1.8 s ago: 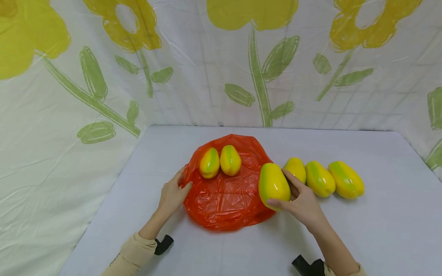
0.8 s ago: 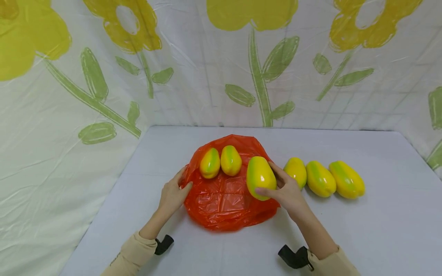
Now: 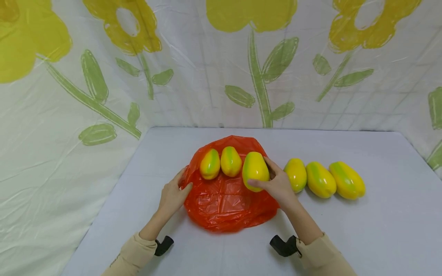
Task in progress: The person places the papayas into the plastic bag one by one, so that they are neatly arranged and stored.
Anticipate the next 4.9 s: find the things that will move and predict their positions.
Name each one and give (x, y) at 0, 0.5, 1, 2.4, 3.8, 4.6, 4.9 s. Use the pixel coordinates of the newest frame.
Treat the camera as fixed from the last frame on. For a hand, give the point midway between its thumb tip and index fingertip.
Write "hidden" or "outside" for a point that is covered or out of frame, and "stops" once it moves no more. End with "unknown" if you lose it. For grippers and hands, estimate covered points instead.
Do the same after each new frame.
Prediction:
yellow-green papaya: (256, 171) (256, 166) (254, 160) stops
right hand: (255, 167) (254, 163) (252, 156) (247, 157) (244, 157) (257, 158) (287, 158)

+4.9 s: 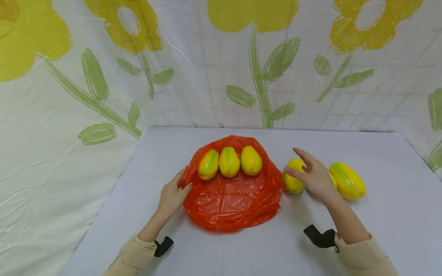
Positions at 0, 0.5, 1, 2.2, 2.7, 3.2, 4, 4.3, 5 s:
yellow-green papaya: (348, 181) (348, 181) (348, 181) hidden (348, 181) (352, 179) (341, 170) (337, 166) (317, 168)
right hand: (288, 158) (351, 163) (354, 169) unknown

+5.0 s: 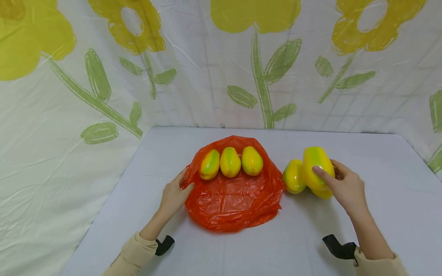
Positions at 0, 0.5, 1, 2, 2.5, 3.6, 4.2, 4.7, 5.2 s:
yellow-green papaya: (318, 169) (307, 169) (293, 170) (263, 180) (252, 182) (226, 193) (218, 194) (213, 197) (209, 196)
right hand: (322, 164) (309, 164) (295, 165) (262, 174) (252, 176) (224, 186) (215, 188) (210, 189) (207, 189)

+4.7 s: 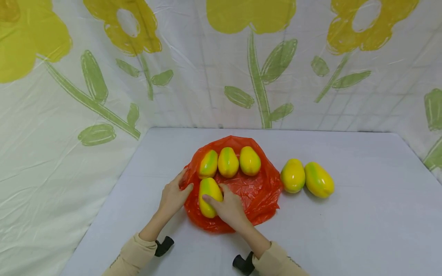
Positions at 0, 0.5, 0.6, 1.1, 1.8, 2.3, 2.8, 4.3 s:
right hand: (208, 190) (205, 189) (205, 189) (203, 190) (206, 184) (227, 171) (259, 164) (326, 160)

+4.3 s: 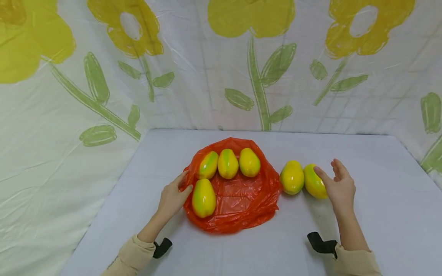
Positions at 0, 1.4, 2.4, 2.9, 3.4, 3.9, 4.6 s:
yellow-green papaya: (316, 182) (317, 182) (323, 177) (322, 171) (305, 166) (280, 171) (257, 182)
right hand: (325, 162) (320, 175) (329, 170) (327, 164) (310, 159) (283, 165) (256, 175)

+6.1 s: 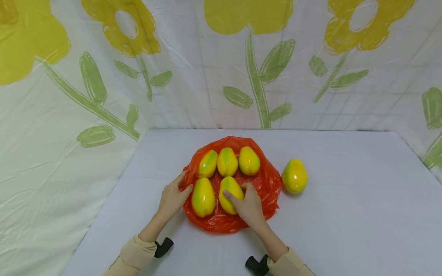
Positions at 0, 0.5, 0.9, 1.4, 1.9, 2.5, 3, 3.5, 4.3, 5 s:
yellow-green papaya: (295, 176) (295, 176) (295, 176) (295, 176) (295, 176) (295, 176) (297, 180) (297, 180) (292, 175) (269, 179)
right hand: (228, 190) (227, 191) (227, 191) (235, 182) (276, 159) (297, 160) (297, 168) (296, 170) (291, 163) (266, 167)

